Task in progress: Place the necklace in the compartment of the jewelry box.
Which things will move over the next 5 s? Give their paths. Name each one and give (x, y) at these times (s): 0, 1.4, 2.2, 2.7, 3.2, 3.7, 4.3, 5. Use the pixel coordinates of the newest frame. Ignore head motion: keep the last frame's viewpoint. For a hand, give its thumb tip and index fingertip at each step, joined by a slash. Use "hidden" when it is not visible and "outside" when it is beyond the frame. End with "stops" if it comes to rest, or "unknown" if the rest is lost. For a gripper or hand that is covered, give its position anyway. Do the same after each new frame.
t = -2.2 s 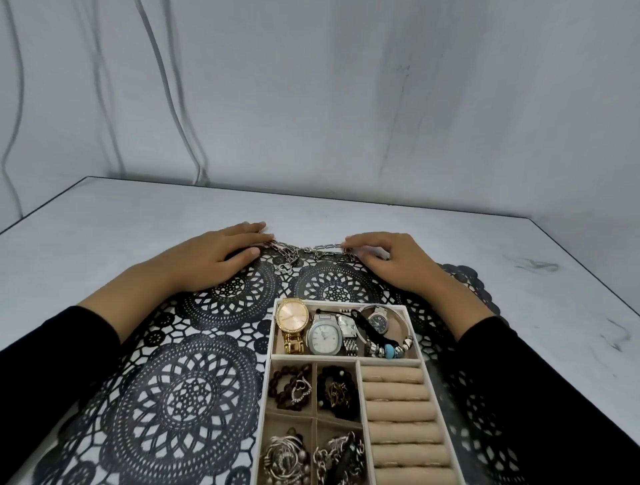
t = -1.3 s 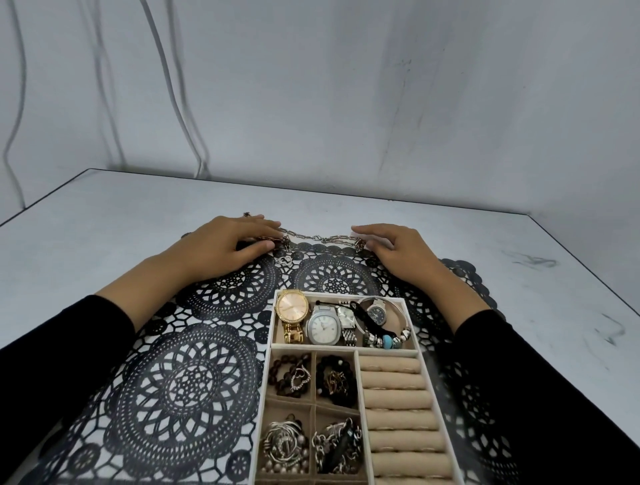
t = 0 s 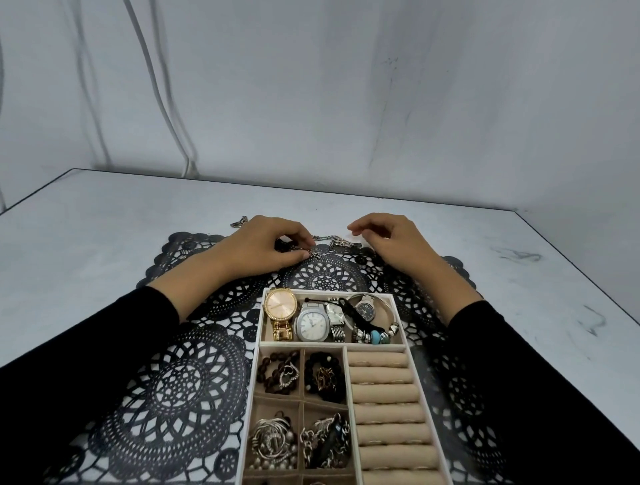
silver chain necklace: (320, 241) (331, 243) (330, 243) (322, 231) (317, 226) (321, 228) (345, 215) (336, 208)
left hand: (308, 253)/(315, 245) (328, 257)/(332, 252) (326, 243)/(326, 243) (318, 207)/(318, 206) (316, 199)/(315, 197) (319, 207)/(319, 201) (305, 233)/(308, 226) (280, 212)/(281, 210)
right hand: (365, 231)/(349, 228) (358, 238)/(341, 236) (350, 233)/(347, 233) (341, 203)/(335, 196) (324, 203)/(328, 196) (330, 195)/(330, 188) (380, 176)/(382, 166) (392, 168)/(393, 158)

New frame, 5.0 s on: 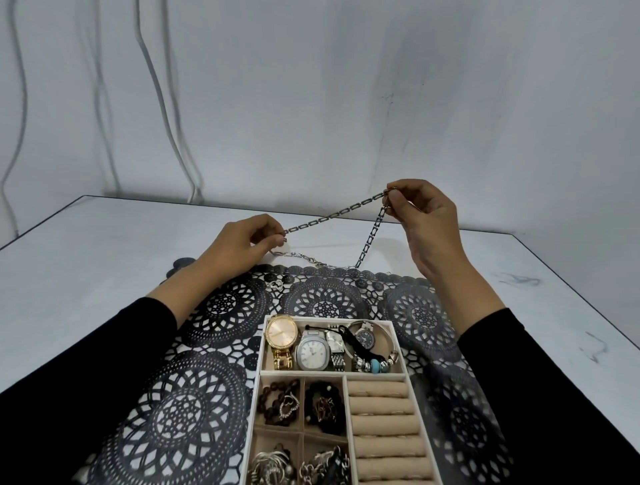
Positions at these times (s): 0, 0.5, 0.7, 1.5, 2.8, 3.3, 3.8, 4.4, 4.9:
silver chain necklace: (336, 235) (337, 236) (339, 239) (328, 227) (336, 274) (341, 344) (335, 354) (329, 354) (325, 361)
left hand: (282, 238)/(283, 236) (278, 237)/(287, 240) (279, 238)/(287, 241) (260, 225)/(262, 221) (262, 223)/(262, 213) (286, 283)/(284, 274) (283, 313)/(283, 302) (293, 340)/(294, 329) (289, 348)/(294, 339)
right hand: (389, 197)/(390, 188) (394, 200)/(395, 192) (398, 206)/(399, 197) (407, 204)/(408, 196) (439, 205)/(441, 187) (429, 254)/(433, 236) (412, 294)/(411, 282) (378, 328)/(372, 314) (363, 354)/(358, 340)

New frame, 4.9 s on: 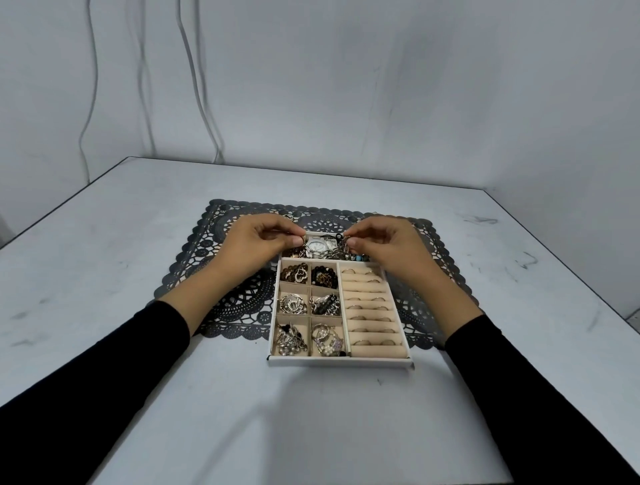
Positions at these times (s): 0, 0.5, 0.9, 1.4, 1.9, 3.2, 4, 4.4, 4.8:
left hand: (300, 240)/(304, 232) (303, 249)/(309, 236) (300, 239)/(305, 230) (270, 227)/(269, 208) (271, 225)/(270, 208) (274, 218)/(279, 203) stops
right hand: (350, 244)/(346, 234) (350, 244)/(344, 237) (359, 235)/(354, 228) (376, 232)/(373, 217) (367, 230)/(360, 219) (300, 216)/(291, 208) (298, 214)/(292, 210) (297, 219)/(293, 214) (300, 219)/(296, 214)

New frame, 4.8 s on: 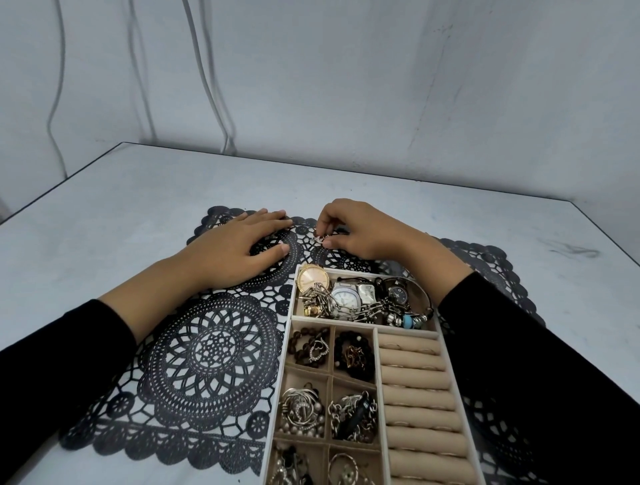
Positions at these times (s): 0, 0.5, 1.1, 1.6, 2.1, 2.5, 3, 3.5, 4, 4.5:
small silver ring: (320, 240) (338, 228) (373, 250) (374, 315) (369, 344) (354, 350) stops
left hand: (289, 246)/(296, 218) (282, 242)/(287, 218) (267, 282)/(271, 255) (270, 328)/(270, 288) (263, 338)/(266, 297) (268, 336)/(269, 297) (269, 335)/(269, 296) (270, 335)/(270, 297) (272, 337)/(280, 290) (285, 348)/(293, 295)
right hand: (324, 241)/(318, 234) (342, 230)/(341, 224) (382, 259)/(379, 248) (389, 332)/(381, 312) (388, 366)/(379, 344) (364, 357)/(353, 353) (364, 349)/(349, 343) (379, 355)/(368, 343) (457, 360)/(450, 314) (460, 380)/(438, 330)

